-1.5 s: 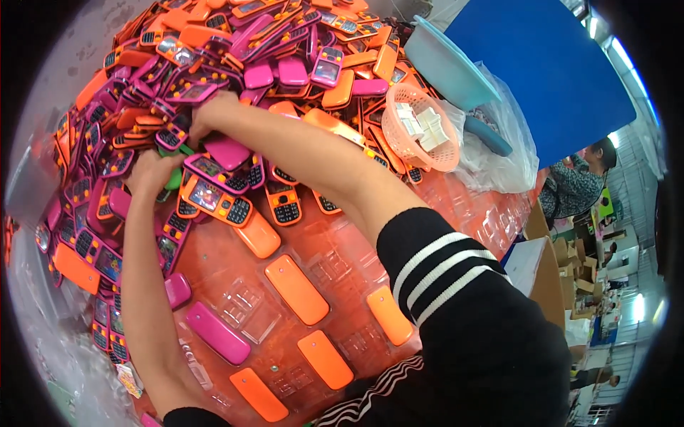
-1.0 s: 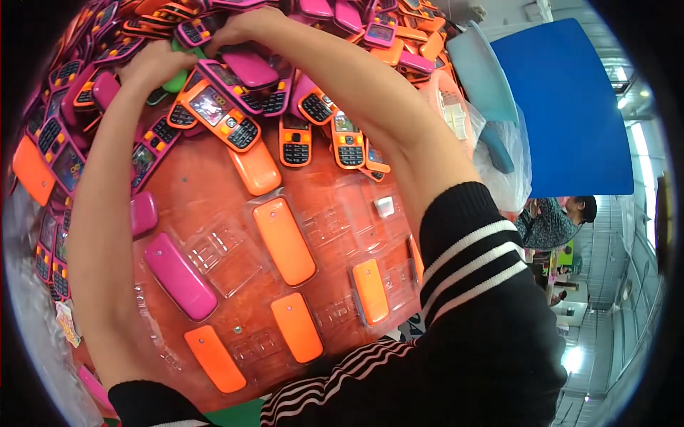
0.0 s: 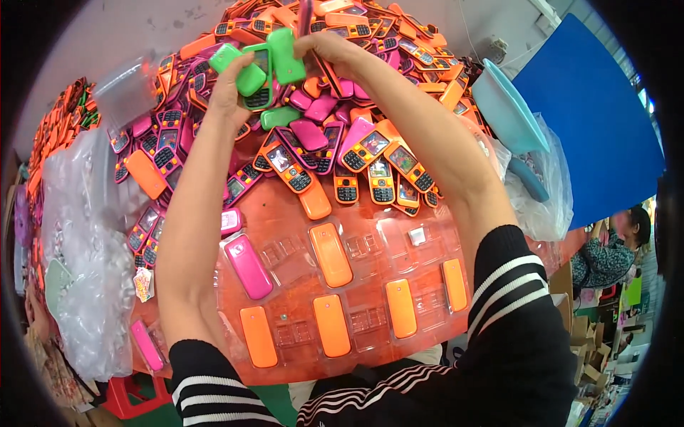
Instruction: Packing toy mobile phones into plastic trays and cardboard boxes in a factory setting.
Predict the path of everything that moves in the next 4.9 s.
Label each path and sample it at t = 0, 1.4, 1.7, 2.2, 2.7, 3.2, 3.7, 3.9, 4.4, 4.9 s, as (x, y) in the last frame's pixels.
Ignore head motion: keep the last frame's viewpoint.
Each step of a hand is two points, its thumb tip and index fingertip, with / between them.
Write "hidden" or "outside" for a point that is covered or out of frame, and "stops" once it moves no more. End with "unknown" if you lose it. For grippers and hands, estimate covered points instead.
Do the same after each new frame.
green toy phone: (280, 117) (299, 80) (409, 148) (500, 259) (499, 274) stops
green toy phone: (285, 56) (236, 132) (373, 179) (475, 250) (478, 297) (513, 301) (530, 271) (521, 272) (544, 274) (544, 274)
green toy phone: (258, 77) (232, 158) (355, 203) (452, 262) (461, 314) (500, 319) (505, 318) (505, 314) (528, 297) (543, 254)
green toy phone: (237, 69) (208, 147) (329, 182) (435, 241) (441, 293) (482, 302) (485, 303) (485, 299) (506, 286) (518, 293)
left hand: (249, 54)/(257, 54) (207, 127)/(224, 118) (344, 165)/(348, 155) (457, 231)/(459, 217) (459, 289)/(455, 267) (499, 299)/(498, 285) (500, 305)/(498, 289) (499, 301)/(495, 285) (522, 285)/(516, 273) (528, 272)/(525, 281)
right hand: (290, 55)/(290, 56) (300, 77)/(309, 71) (422, 138)/(418, 120) (513, 265)/(507, 248) (500, 282)/(504, 273) (504, 315)/(502, 299) (530, 257)/(525, 246) (519, 256)/(514, 240) (521, 303)/(517, 286) (543, 265)/(544, 263)

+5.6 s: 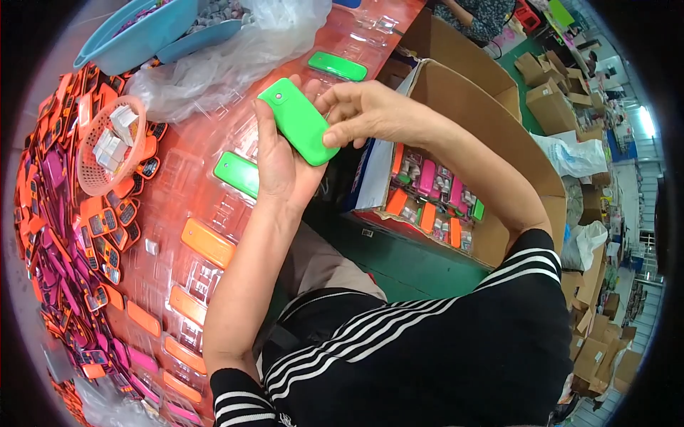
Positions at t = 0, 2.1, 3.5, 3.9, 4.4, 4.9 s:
green toy phone: (299, 121) hidden (333, 42) stops
pink toy phone: hidden (76, 165) (204, 129) (181, 148) stops
orange toy phone: hidden (61, 282) (140, 283) (143, 279) (146, 238) (144, 228)
left hand: (255, 98)/(299, 78) (76, 245)/(71, 251) (144, 264)/(141, 236) (157, 260)/(144, 231) (185, 323)/(163, 298) (236, 384)/(220, 365)
right hand: (323, 138)/(316, 118) (83, 175)/(74, 161) (209, 140)/(221, 123) (160, 223)/(165, 202) (173, 212)/(159, 197) (174, 208)/(161, 202)

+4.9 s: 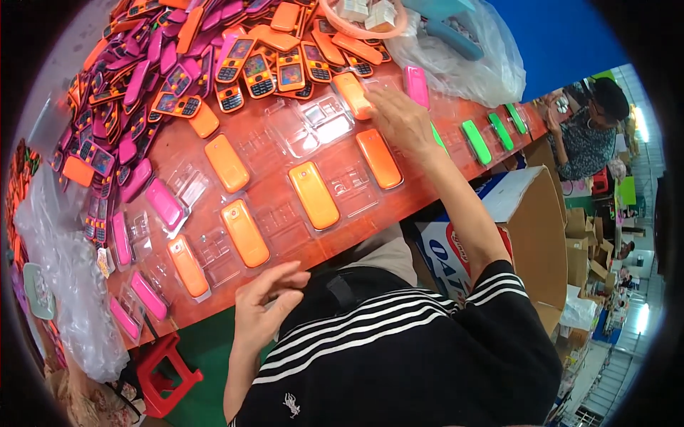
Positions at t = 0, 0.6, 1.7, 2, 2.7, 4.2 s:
pink toy phone: hidden hidden (298, 103) (299, 131) (288, 127) (288, 127)
left hand: (297, 294)/(294, 264) (252, 315)/(261, 318) (266, 280)/(265, 280) (268, 280)/(267, 279) (265, 282)/(270, 290) (260, 323)/(258, 318)
right hand: (367, 110)/(367, 96) (324, 77)/(322, 64) (285, 83)/(281, 66) (262, 110)/(286, 93) (307, 166)/(305, 148) (336, 173)/(324, 168)

